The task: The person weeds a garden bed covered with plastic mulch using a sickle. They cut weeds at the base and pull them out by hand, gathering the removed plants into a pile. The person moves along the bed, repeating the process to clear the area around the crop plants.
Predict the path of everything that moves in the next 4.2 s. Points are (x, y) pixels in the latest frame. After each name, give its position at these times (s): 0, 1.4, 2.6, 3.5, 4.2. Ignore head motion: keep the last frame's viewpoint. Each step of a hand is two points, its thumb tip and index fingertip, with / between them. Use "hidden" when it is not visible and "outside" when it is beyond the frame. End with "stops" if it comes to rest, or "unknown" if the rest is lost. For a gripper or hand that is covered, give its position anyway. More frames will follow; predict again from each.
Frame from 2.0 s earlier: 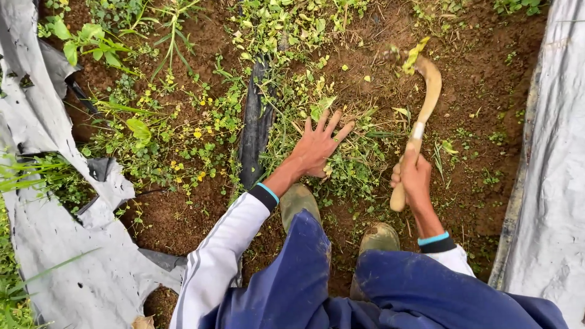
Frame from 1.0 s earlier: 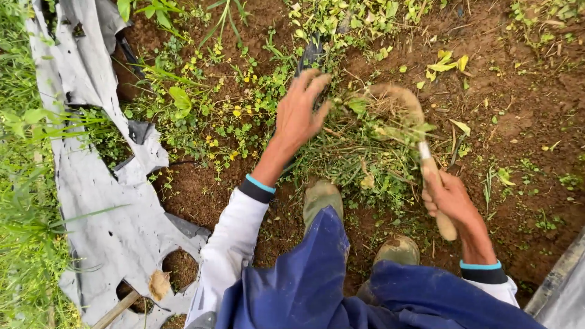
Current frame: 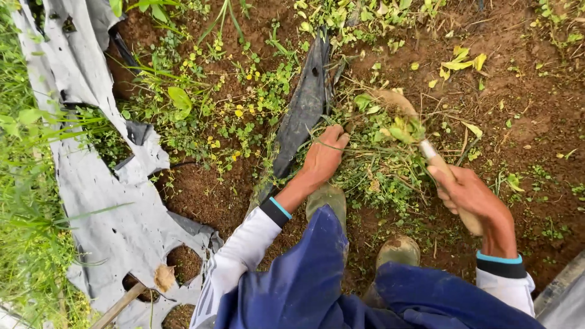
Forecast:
sickle with wooden handle: (427, 148) (415, 179) (436, 194) (448, 181) (399, 178)
pile of cut weeds: (384, 151) (379, 160) (400, 164) (403, 157) (392, 163)
left hand: (334, 143)/(339, 141) (348, 227)/(319, 190) (352, 197)/(355, 187) (355, 170)/(360, 170) (280, 178)/(272, 174)
right hand: (434, 173)/(439, 188) (425, 211)/(440, 212) (435, 230)/(437, 234) (433, 215)/(438, 213) (399, 215)/(418, 208)

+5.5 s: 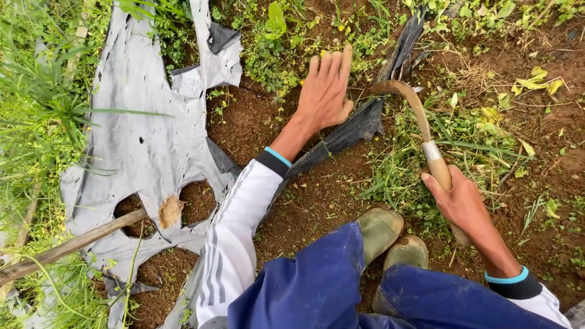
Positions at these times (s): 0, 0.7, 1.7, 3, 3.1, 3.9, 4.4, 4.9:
sickle with wooden handle: (430, 149) (429, 152) (428, 156) (438, 147) (446, 135) (375, 96) (402, 83) (360, 128)
bunch of yellow-flowered weeds: (315, 66) (334, 59) (327, 79) (297, 67) (293, 83) (305, 101) (298, 74) (286, 97)
left hand: (351, 95)/(347, 47) (351, 72)/(343, 81) (343, 76)/(337, 83) (310, 47)/(307, 53) (296, 75)/(294, 76) (320, 106)/(327, 103) (315, 43)/(309, 52) (287, 104)/(285, 102)
right hand: (427, 181)/(436, 183) (427, 185)/(434, 188) (423, 186)/(431, 191) (430, 181)/(431, 188) (434, 172)/(431, 177) (366, 136)/(366, 137) (373, 119)/(377, 122) (349, 166)/(350, 166)

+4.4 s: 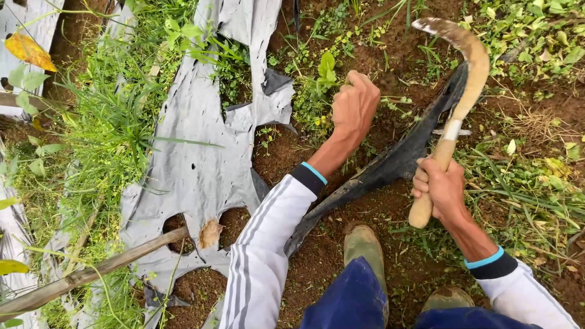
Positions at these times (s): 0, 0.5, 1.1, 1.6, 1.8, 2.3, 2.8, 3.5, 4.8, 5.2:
sickle with wooden handle: (452, 128) (404, 169) (403, 164) (385, 167) (382, 166) (376, 165) (372, 162) (374, 183) (423, 178) (440, 183)
bunch of yellow-flowered weeds: (343, 111) (329, 133) (311, 142) (321, 127) (322, 114) (324, 116) (326, 131) (317, 163) (329, 171) (353, 142)
left hand: (362, 84)/(355, 92) (330, 140)/(327, 138) (301, 154)/(312, 147) (320, 133)/(324, 136) (312, 107)/(315, 81) (313, 106)/(316, 104) (317, 119)/(323, 111) (309, 153)/(316, 146) (342, 168)/(344, 155) (367, 131)/(373, 120)
right hand: (419, 162)/(423, 165) (390, 206)/(391, 207) (386, 199)/(387, 200) (371, 203)/(371, 205) (368, 201)/(368, 202) (361, 200)/(363, 204) (362, 198)/(366, 202) (365, 218)/(365, 219) (395, 212)/(400, 211) (409, 218)/(415, 218)

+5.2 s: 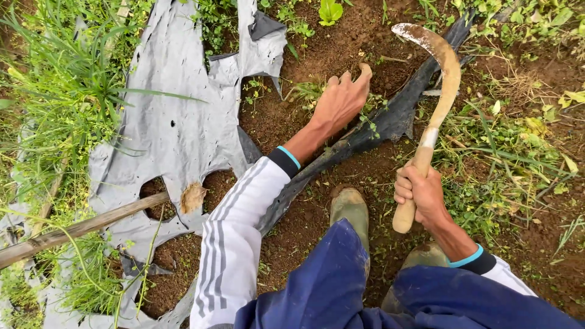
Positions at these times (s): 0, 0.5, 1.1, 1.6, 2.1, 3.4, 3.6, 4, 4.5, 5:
sickle with wooden handle: (430, 135) (506, 141) (564, 156) (435, 135) (379, 129) (483, 110) (469, 86) (426, 36) (447, 24) (416, 52)
torn silver plastic mulch sheet: (185, 119) (185, 119) (185, 119) (185, 119) (183, 119) (173, 103) stops
bunch of yellow-flowered weeds: (343, 99) (358, 119) (435, 158) hidden hidden hidden hidden hidden hidden hidden
bunch of small leafy weeds: hidden hidden hidden (278, 16) (278, 16) outside outside outside outside outside
left hand: (358, 87)/(364, 76) (347, 125)/(356, 108) (439, 158)/(439, 116) (297, 72)/(273, 38) (259, 53)/(246, 46) (292, 23)/(297, 16) (280, 9)/(284, 22) outside outside outside
right hand: (397, 171)/(404, 170) (453, 174)/(466, 178) (491, 183)/(505, 193) (409, 178)/(411, 179) (372, 156)/(368, 168) (461, 149)/(461, 161) (451, 126)/(450, 142) (409, 74)/(407, 95) (422, 61)/(424, 77) (411, 72)/(408, 98)

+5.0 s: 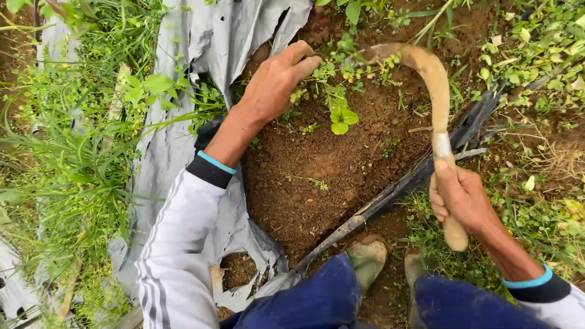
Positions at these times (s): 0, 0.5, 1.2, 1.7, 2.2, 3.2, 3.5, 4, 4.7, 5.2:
sickle with wooden handle: (441, 143) (434, 151) (476, 140) (466, 146) (435, 164) (436, 160) (458, 132) (450, 127) (436, 108) (424, 122)
bunch of small leafy weeds: (334, 73) (317, 81) (354, 81) (337, 68) (330, 70) (262, 77) (323, 98) (297, 98) (261, 126) (266, 122)
left hand: (288, 64)/(314, 64) (272, 93)/(295, 76) (361, 103)/(336, 87) (317, 73)/(321, 83) (296, 84)/(321, 69) (229, 103)/(232, 67) (301, 80)/(316, 60) (278, 80)/(276, 90) (240, 153)/(250, 122) (270, 126)/(254, 120)
right hand: (437, 167)/(434, 194) (439, 177)/(443, 202) (466, 161)/(457, 189) (456, 170)/(450, 197) (438, 191)/(442, 218) (441, 186)/(444, 214) (452, 157)/(448, 184) (442, 156)/(441, 183) (429, 139)/(437, 168) (426, 156)/(433, 183)

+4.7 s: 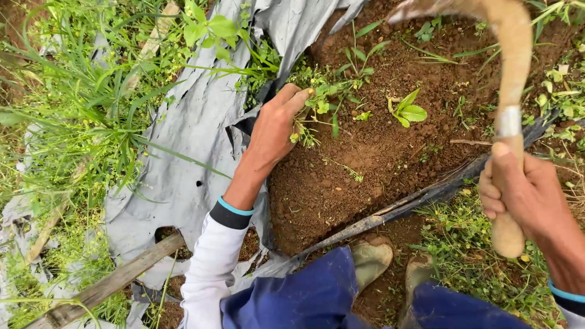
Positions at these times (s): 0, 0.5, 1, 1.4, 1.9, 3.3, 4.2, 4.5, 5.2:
sickle with wooden handle: (508, 120) (488, 132) (529, 142) (528, 140) (528, 149) (448, 148) (377, 125) (373, 123) (392, 152)
bunch of small leafy weeds: (318, 101) (332, 95) (373, 107) (317, 103) (367, 99) (326, 96) (308, 87) (312, 79) (304, 104)
left hand: (286, 125)/(310, 93) (334, 101)/(319, 91) (357, 95)/(357, 100) (289, 102)/(297, 103) (337, 90)/(346, 100) (308, 96)/(319, 75) (287, 87)/(286, 91) (291, 66)/(291, 70) (277, 102)/(284, 104)
right hand: (493, 150)/(490, 181) (482, 167)/(481, 195) (512, 175)/(508, 205) (508, 170)/(504, 205) (507, 182)/(500, 213) (433, 185)/(439, 207) (373, 160)/(388, 169) (370, 156)/(385, 164) (385, 187)/(392, 202)

